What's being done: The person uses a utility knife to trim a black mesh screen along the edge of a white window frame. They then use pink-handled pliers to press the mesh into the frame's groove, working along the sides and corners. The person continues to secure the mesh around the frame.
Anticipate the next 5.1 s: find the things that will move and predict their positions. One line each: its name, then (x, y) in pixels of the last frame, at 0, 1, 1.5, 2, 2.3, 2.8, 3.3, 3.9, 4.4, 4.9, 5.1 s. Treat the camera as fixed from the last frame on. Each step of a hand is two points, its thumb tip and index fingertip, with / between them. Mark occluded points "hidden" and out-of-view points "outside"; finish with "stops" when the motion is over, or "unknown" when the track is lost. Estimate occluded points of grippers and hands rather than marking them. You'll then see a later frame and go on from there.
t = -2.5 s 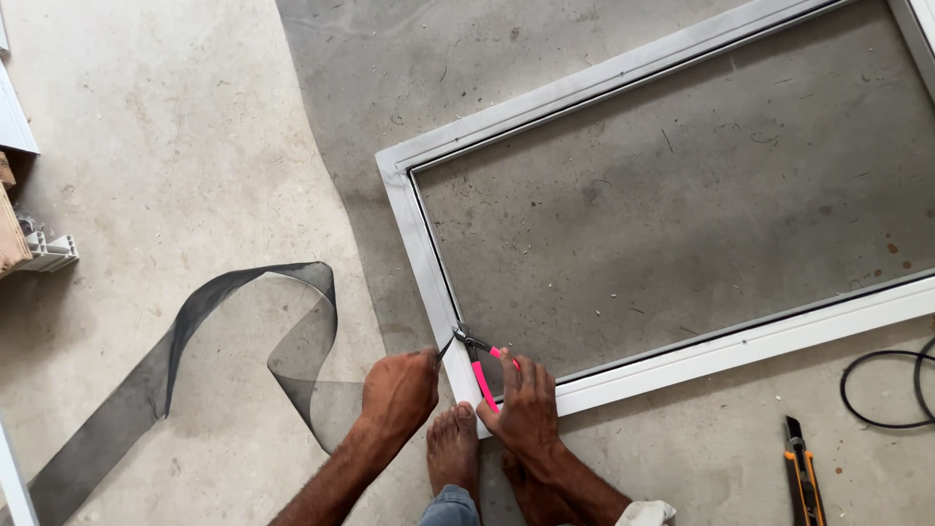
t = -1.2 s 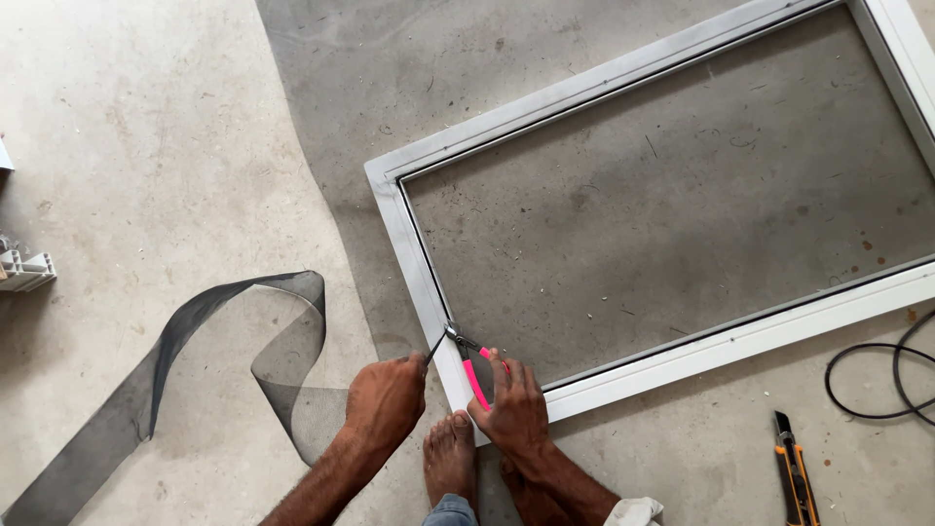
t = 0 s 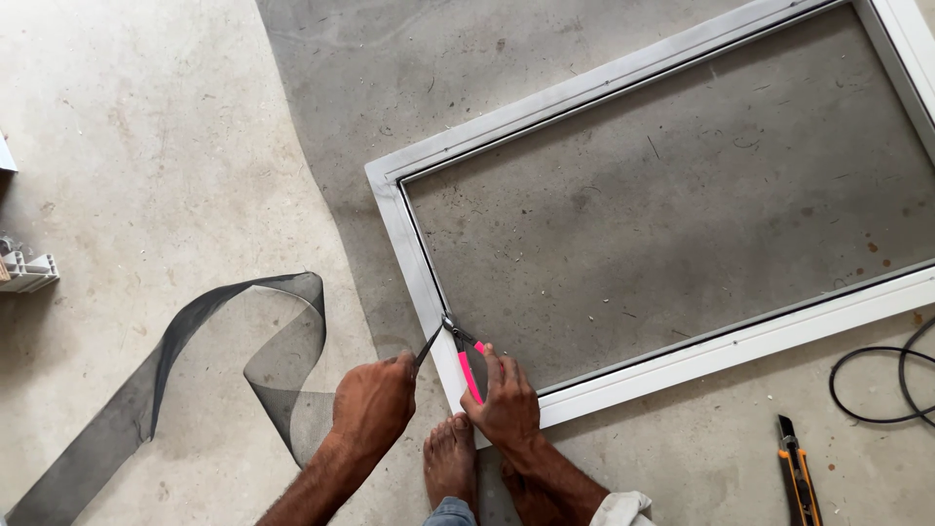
pink-handled pliers: (466, 351) (459, 339) (456, 338) (450, 296) (447, 285) (443, 283) (436, 271) (427, 276) (483, 258) (501, 244) (477, 257)
black mesh screen: (286, 351) (279, 352) (275, 352) (265, 300) (266, 299) (264, 300) (232, 311) (234, 342) (244, 355) (247, 330) (251, 335)
left hand: (407, 374)/(400, 374) (393, 370)/(386, 373) (385, 370)/(374, 375) (325, 347)/(306, 355) (323, 349)/(314, 350) (323, 353)/(316, 354) (257, 372)/(249, 354) (175, 336)/(151, 333) (426, 292)/(410, 248) (463, 342)/(442, 327) (397, 295)/(388, 285)
right hand: (470, 391)/(493, 345) (469, 375)/(485, 333) (463, 375)/(481, 333) (452, 336)/(479, 285) (453, 323)/(474, 271) (449, 318)/(466, 272) (434, 308)/(459, 258) (432, 305)/(449, 266) (512, 261)/(468, 257) (543, 236)/(487, 242) (505, 254)/(466, 250)

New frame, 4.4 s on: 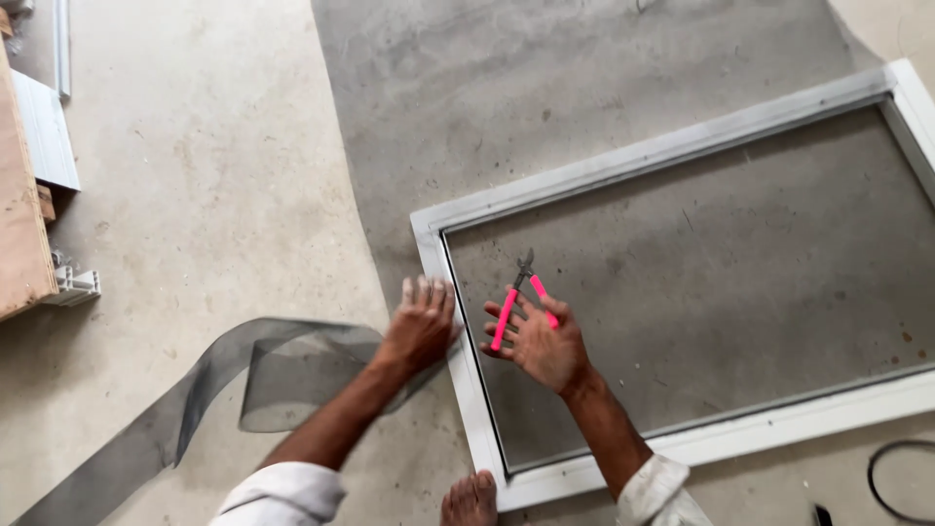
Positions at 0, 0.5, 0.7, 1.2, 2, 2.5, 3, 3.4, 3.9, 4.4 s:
pink-handled pliers: (522, 292) (540, 281) (516, 291) (460, 274) (453, 261) (452, 266) (444, 264) stops
black mesh screen: (285, 365) (284, 344) (287, 349) (283, 334) (274, 320) (259, 326) stops
left hand: (459, 322)/(449, 280) (487, 376)/(467, 360) (427, 324)/(420, 313) (406, 268)/(408, 270) (412, 272)/(413, 277) (403, 265)/(404, 272) (399, 265)/(400, 274) (397, 265)/(398, 274) (394, 262)/(394, 272) (393, 259)/(395, 267)
right hand: (551, 296)/(505, 291) (582, 275)/(525, 278) (545, 290)/(504, 285) (462, 320)/(489, 259) (475, 284)/(468, 243) (474, 301)/(469, 249) (453, 302)/(468, 249) (445, 296)/(461, 255) (438, 299)/(459, 256) (432, 293)/(465, 259)

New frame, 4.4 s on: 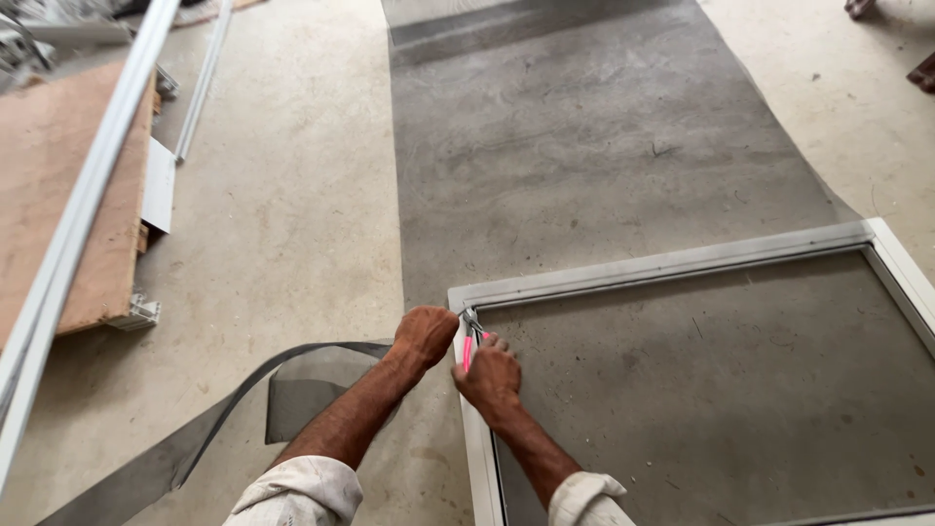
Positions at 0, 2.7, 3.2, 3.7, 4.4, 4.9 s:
pink-handled pliers: (472, 340) outside outside outside (503, 378) (513, 360)
black mesh screen: (299, 380) (362, 344) (416, 278) (440, 221) (438, 237) (464, 219)
left hand: (433, 330)/(434, 338) (386, 415)/(403, 409) (424, 301)/(422, 301) (463, 254)/(461, 266) (439, 319)/(475, 296) (485, 281)/(487, 287)
right hand: (463, 367)/(497, 338) outside outside outside (503, 414)/(516, 364) (478, 372)/(545, 377)

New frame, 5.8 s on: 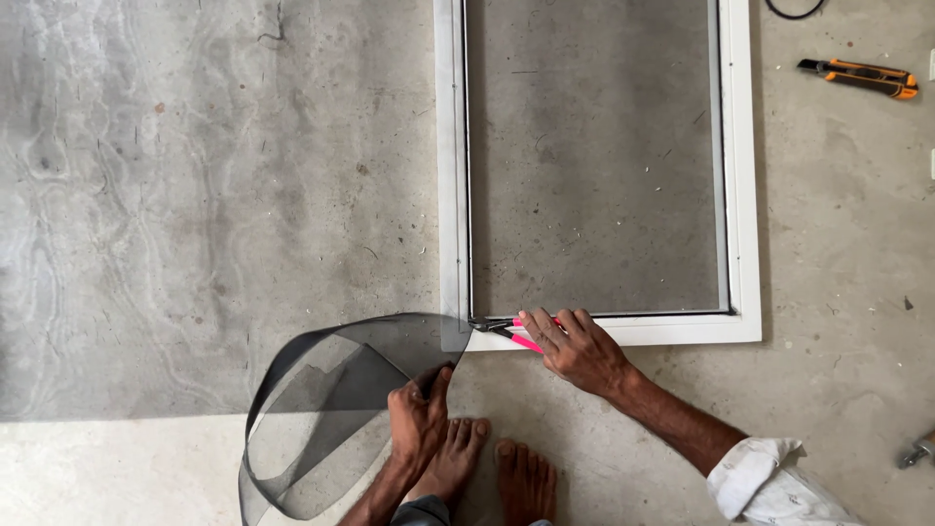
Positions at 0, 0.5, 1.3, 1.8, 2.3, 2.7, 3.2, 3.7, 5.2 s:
pink-handled pliers: (516, 332) (503, 332) (499, 360) (481, 357) (549, 394) (484, 363) (484, 364) (483, 363) (474, 350)
black mesh screen: (345, 392) (343, 388) (317, 370) (292, 343) (281, 344) (284, 342) (297, 341) (306, 359) (280, 350)
left hand: (444, 372)/(446, 367) (444, 366)/(444, 362) (425, 343)/(427, 345) (411, 330)/(415, 331) (398, 328)/(402, 333) (403, 330)/(403, 333) (402, 334)/(401, 334) (424, 353)/(423, 340) (384, 340)/(388, 332)
right hand: (551, 347)/(529, 313) (543, 342)/(519, 326) (515, 396)/(525, 342) (484, 401)/(506, 353) (547, 450)/(581, 371) (482, 408)/(519, 351) (480, 405)/(518, 362) (479, 402)/(511, 364) (468, 387)/(509, 346)

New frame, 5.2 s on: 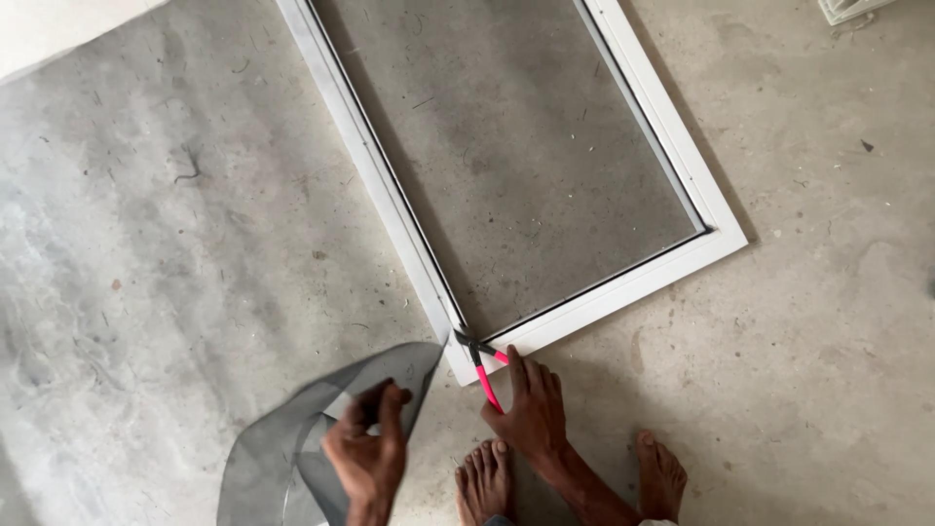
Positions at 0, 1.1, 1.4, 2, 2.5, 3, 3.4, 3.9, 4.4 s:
pink-handled pliers: (484, 364) (487, 316) (479, 324) (497, 298) (467, 348) (620, 388) (505, 360) (492, 352) (485, 352)
black mesh screen: (299, 446) (308, 443) (300, 412) (266, 435) (214, 366) (219, 340) (223, 378) (222, 398) (222, 400)
left hand: (391, 394)/(393, 385) (269, 355)/(269, 353) (306, 336)/(272, 343) (421, 342)/(408, 333) (379, 325)/(366, 327) (404, 352)/(448, 312) (435, 317)/(436, 317) (437, 305)/(434, 308) (435, 305)/(431, 306)
right hand: (493, 400)/(514, 346) (487, 353)/(509, 306) (483, 353)/(504, 306) (514, 336)/(520, 275) (489, 389)/(486, 321) (665, 445)/(633, 353) (527, 399)/(525, 331) (516, 380)/(503, 331) (506, 385)/(500, 333)

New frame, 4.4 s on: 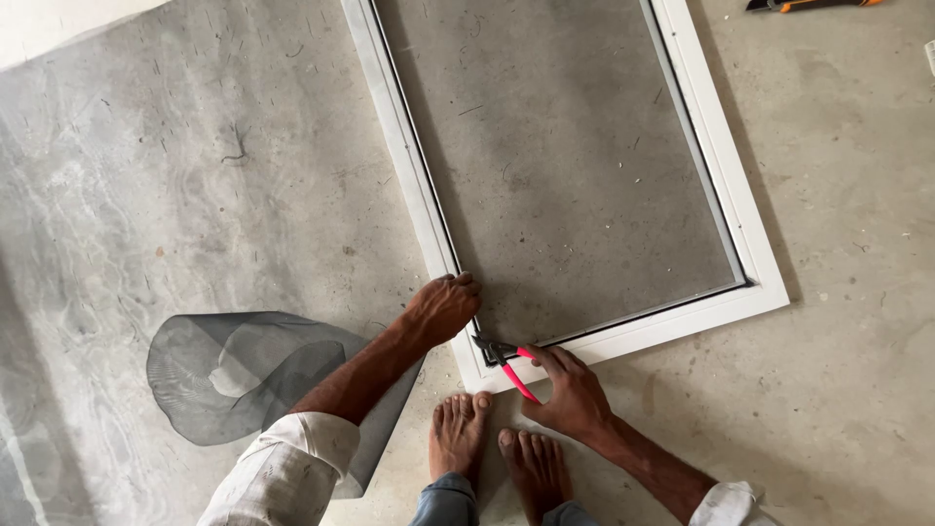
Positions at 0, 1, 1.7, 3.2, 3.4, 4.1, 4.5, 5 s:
pink-handled pliers: (510, 362) (480, 295) (475, 270) (466, 238) (461, 225) (460, 195) (441, 193) (452, 184)
black mesh screen: (260, 373) (257, 365) (232, 342) (192, 304) (181, 307) (230, 346) (218, 338) (209, 345)
left hand: (467, 306)/(463, 306) (426, 298)/(419, 296) (382, 280)/(375, 277) (325, 258)/(307, 266) (323, 257)/(300, 268) (284, 238)/(260, 248) (263, 230)/(244, 232) (213, 235)/(200, 240)
right hand: (527, 398)/(528, 346) (490, 331)/(504, 276) (482, 306)/(501, 255) (470, 276)/(491, 223) (463, 266)/(487, 209) (458, 238)/(487, 181) (448, 229)/(466, 179) (448, 214)/(469, 185)

